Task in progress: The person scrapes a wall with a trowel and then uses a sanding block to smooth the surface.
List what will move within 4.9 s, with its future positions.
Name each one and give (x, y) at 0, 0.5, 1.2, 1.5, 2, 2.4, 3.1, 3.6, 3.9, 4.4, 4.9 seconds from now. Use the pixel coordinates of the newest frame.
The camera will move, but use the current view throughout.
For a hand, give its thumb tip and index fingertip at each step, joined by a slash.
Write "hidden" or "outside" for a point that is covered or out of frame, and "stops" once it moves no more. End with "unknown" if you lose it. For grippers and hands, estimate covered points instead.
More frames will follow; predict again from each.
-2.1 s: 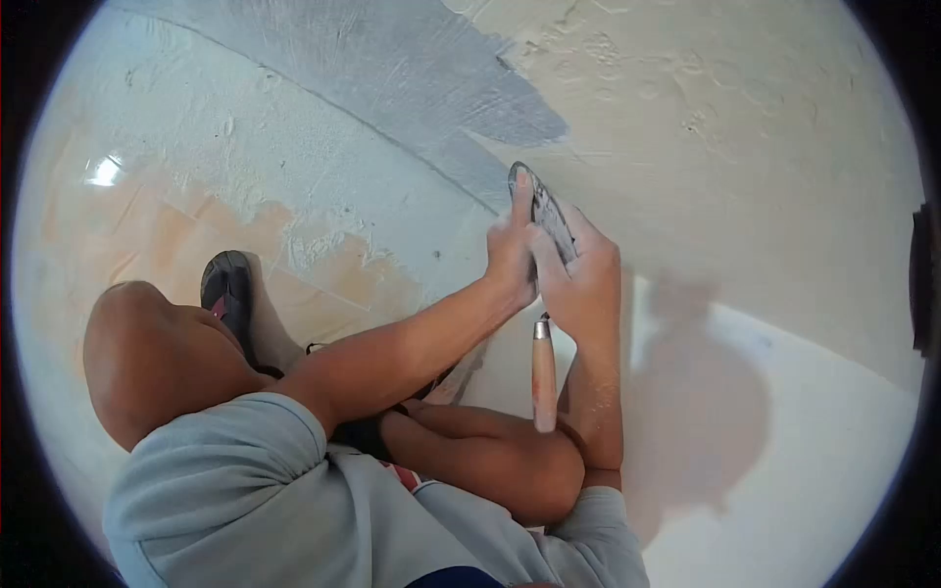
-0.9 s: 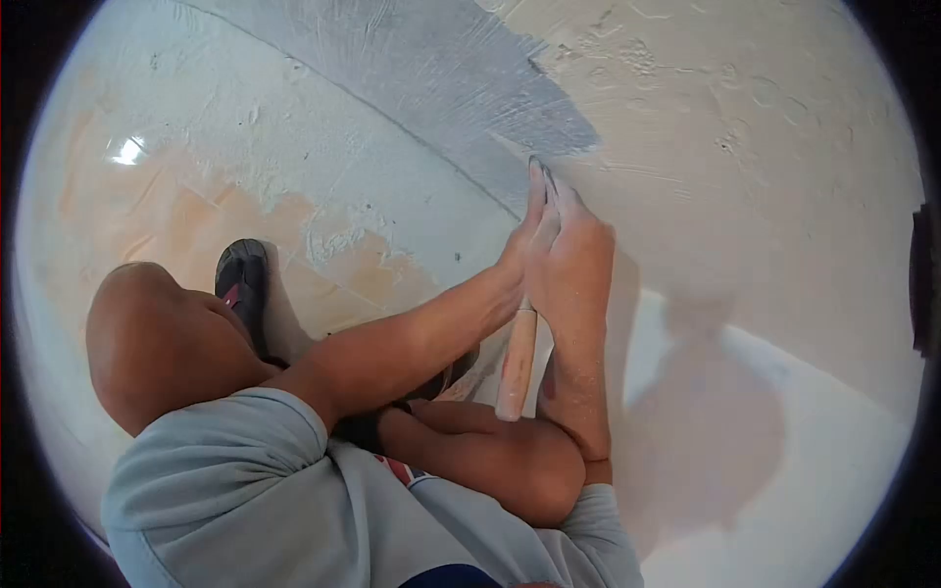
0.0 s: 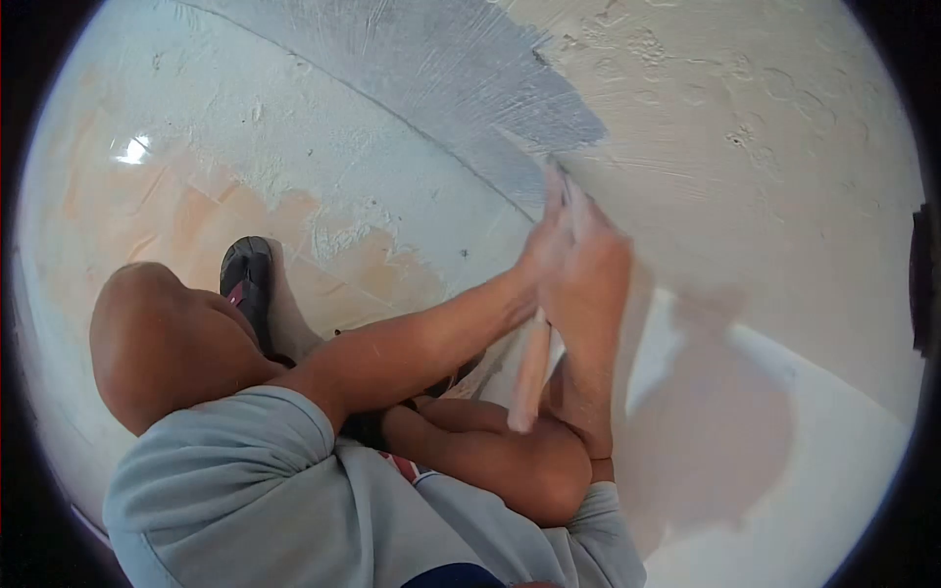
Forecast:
metal trowel with wooden handle: (562, 235) (550, 234) (576, 235) (559, 229) (536, 224) (546, 229) (538, 224) (511, 202) (523, 210) (533, 218) (501, 189)
left hand: (551, 176)/(601, 208) (545, 170)/(588, 212) (579, 187)/(607, 199) (551, 172)/(595, 204) (533, 176)/(557, 205) (538, 187)/(542, 199) (542, 191)/(538, 201) (512, 170)/(513, 184) (525, 179)/(520, 191) (540, 189)/(533, 197) (503, 154)/(504, 168)
right hand: (576, 215)/(575, 180) (567, 219)/(562, 186) (575, 213)/(576, 176) (566, 220)/(571, 171) (545, 216)/(548, 185) (561, 222)/(566, 204) (556, 222)/(564, 205) (527, 203)/(533, 187) (539, 209)/(548, 193) (546, 221)/(551, 212) (511, 190)/(516, 184)

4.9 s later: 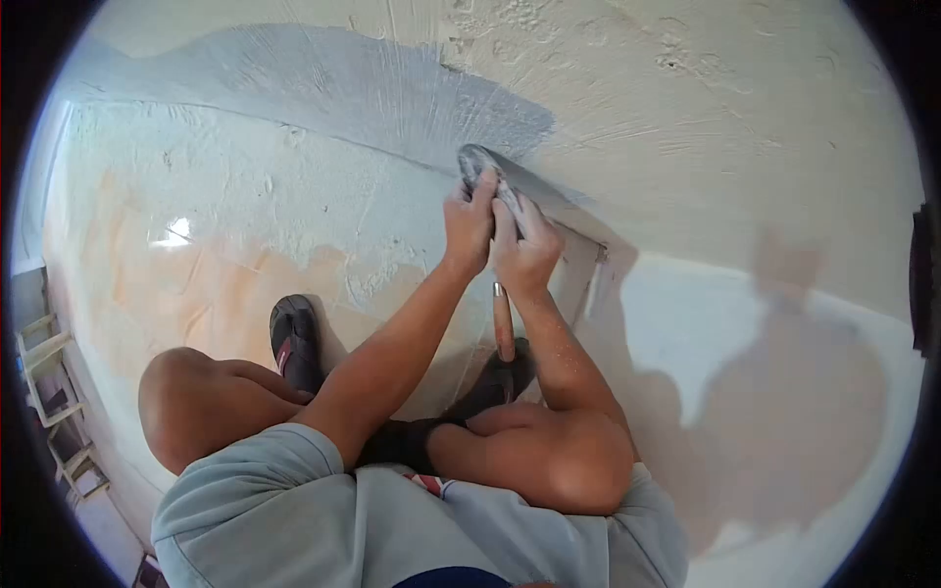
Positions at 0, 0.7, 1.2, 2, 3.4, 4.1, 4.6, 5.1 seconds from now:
metal trowel with wooden handle: (496, 203) (520, 216) (537, 223) (516, 208) (477, 195) (518, 214) (540, 223) (515, 209)
left hand: (489, 168)/(497, 180) (521, 186)/(518, 203) (540, 196)/(536, 209) (513, 176)/(516, 194) (465, 161)/(482, 184) (511, 179)/(519, 201) (536, 191)/(536, 208) (508, 175)/(517, 195)
right hand: (502, 202)/(507, 194) (528, 220)/(532, 211) (543, 230)/(551, 219) (525, 210)/(530, 200) (485, 194)/(486, 188) (529, 219)/(532, 206) (549, 229)/(554, 220) (526, 218)/(530, 206)

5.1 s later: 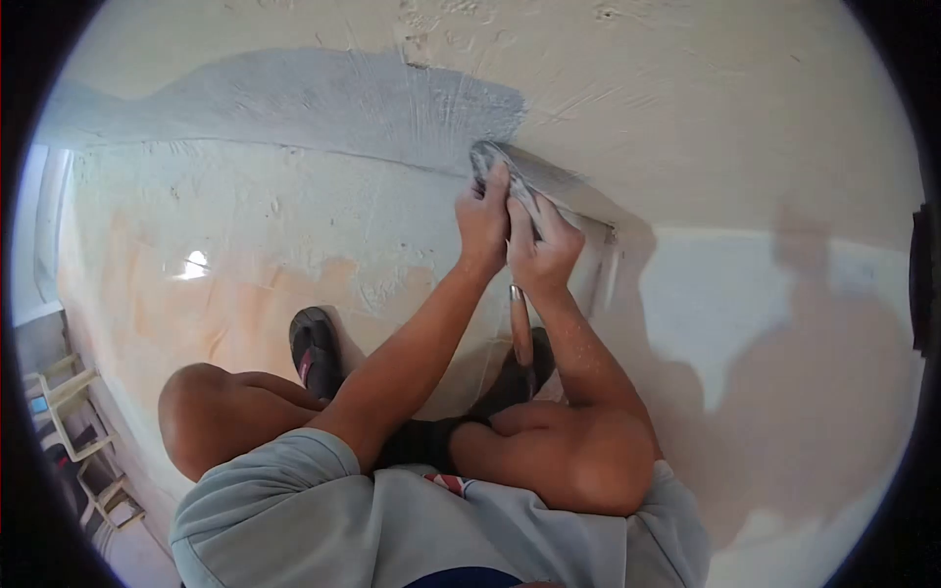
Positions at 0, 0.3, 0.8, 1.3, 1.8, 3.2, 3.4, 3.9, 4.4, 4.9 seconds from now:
metal trowel with wooden handle: (509, 196) (515, 195) (490, 175) (489, 178) (530, 196) (439, 255) (432, 250) (468, 247) (459, 232) (458, 234)
left hand: (498, 163)/(510, 183) (512, 162)/(518, 184) (477, 144)/(491, 164) (478, 149)/(491, 169) (524, 164)/(526, 182) (463, 194)/(438, 237) (442, 189)/(438, 226) (450, 200)/(451, 214) (452, 189)/(461, 201) (463, 208)/(462, 227)
right hand: (520, 202)/(522, 190) (524, 196)/(528, 186) (500, 178)/(506, 172) (503, 182)/(505, 169) (539, 198)/(544, 191) (533, 198)/(524, 208) (506, 202)/(495, 219) (503, 215)/(475, 229) (491, 199)/(482, 201) (484, 199)/(476, 215)

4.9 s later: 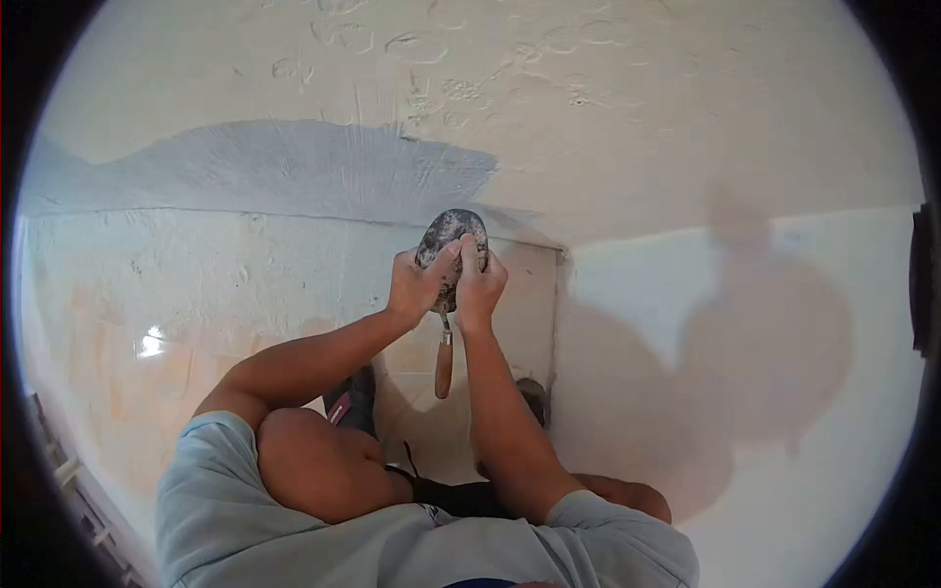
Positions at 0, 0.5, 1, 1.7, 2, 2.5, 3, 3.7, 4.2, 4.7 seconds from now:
metal trowel with wooden handle: (450, 270) (455, 254) (457, 248) (463, 236) (472, 229) (466, 243) (484, 219) (483, 218) (474, 233) (477, 215)
left hand: (453, 246)/(453, 264) (458, 227)/(449, 247) (461, 222)/(449, 238) (466, 210)/(455, 229) (473, 203)/(463, 225) (468, 213)/(460, 232) (484, 197)/(472, 223) (478, 192)/(471, 216) (476, 194)/(469, 218) (473, 185)/(470, 209)
right hand: (468, 237)/(460, 252) (476, 218)/(467, 234) (475, 215)/(472, 230) (484, 203)/(478, 221) (494, 196)/(486, 211) (487, 206)/(483, 221) (509, 181)/(502, 200) (505, 180)/(501, 201) (495, 187)/(493, 208) (498, 178)/(498, 193)

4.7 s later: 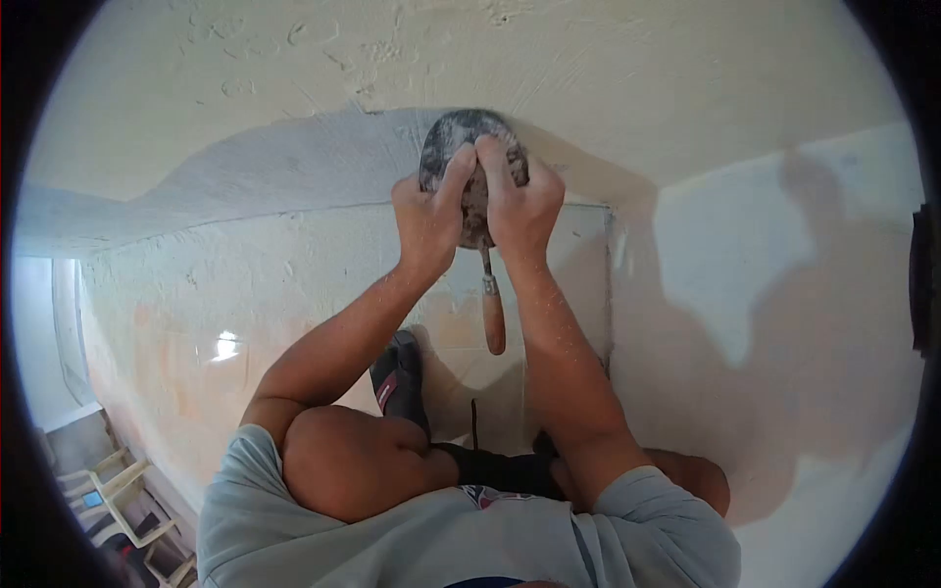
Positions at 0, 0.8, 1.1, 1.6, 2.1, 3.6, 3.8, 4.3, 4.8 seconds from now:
metal trowel with wooden handle: (475, 191) (482, 191) (483, 193) (480, 199) (479, 198) (471, 206) (467, 231) (464, 183) (461, 194)
left hand: (462, 159)/(468, 185) (472, 159)/(476, 184) (472, 155)/(476, 181) (472, 161)/(468, 190) (469, 166)/(465, 194) (466, 174)/(460, 201) (461, 194)/(457, 216) (458, 150)/(451, 179) (454, 159)/(451, 186)
right hand: (489, 146)/(499, 163) (493, 144)/(505, 167) (493, 146)/(503, 164) (491, 146)/(499, 163) (488, 157)/(496, 176) (481, 175)/(489, 193) (476, 193)/(483, 210) (476, 139)/(480, 158) (476, 156)/(485, 177)

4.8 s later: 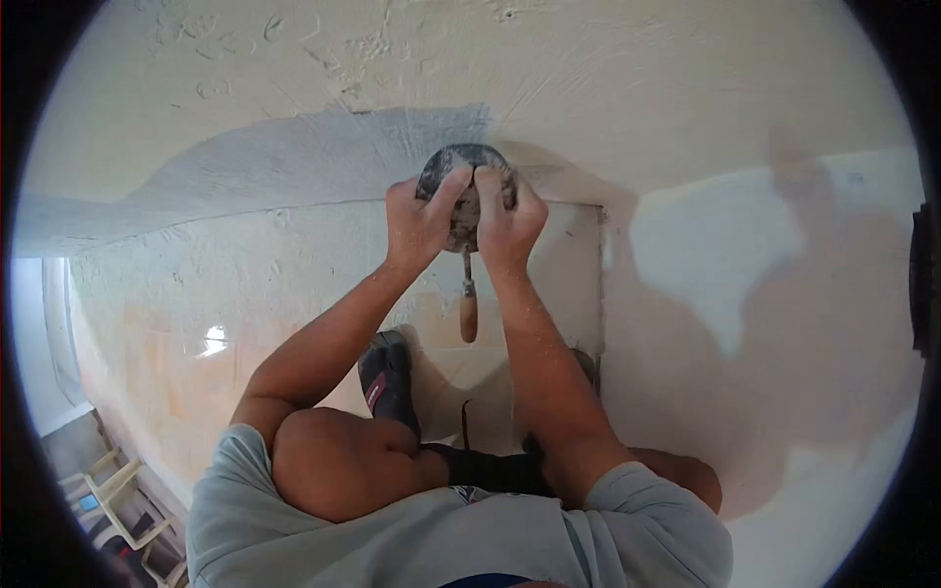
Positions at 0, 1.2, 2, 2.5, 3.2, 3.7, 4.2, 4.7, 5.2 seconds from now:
metal trowel with wooden handle: (466, 207) (447, 259) (427, 280) (419, 291) (410, 283) (412, 279) (419, 294) (423, 290) (660, 238)
left hand: (461, 170)/(456, 198) (411, 229)/(436, 241) (206, 97)/(156, 101) (187, 112)/(134, 121) (159, 199)/(177, 203) (159, 174)/(174, 186) (215, 129)/(219, 138) (244, 131)/(193, 152) (514, 223)/(541, 217)
right hand: (484, 168)/(492, 189) (460, 249)/(453, 245) (427, 275)/(436, 271) (418, 281)/(426, 275) (405, 270)/(405, 269) (404, 268)/(404, 266) (402, 287)/(407, 266) (405, 294)/(400, 263) (673, 227)/(665, 215)

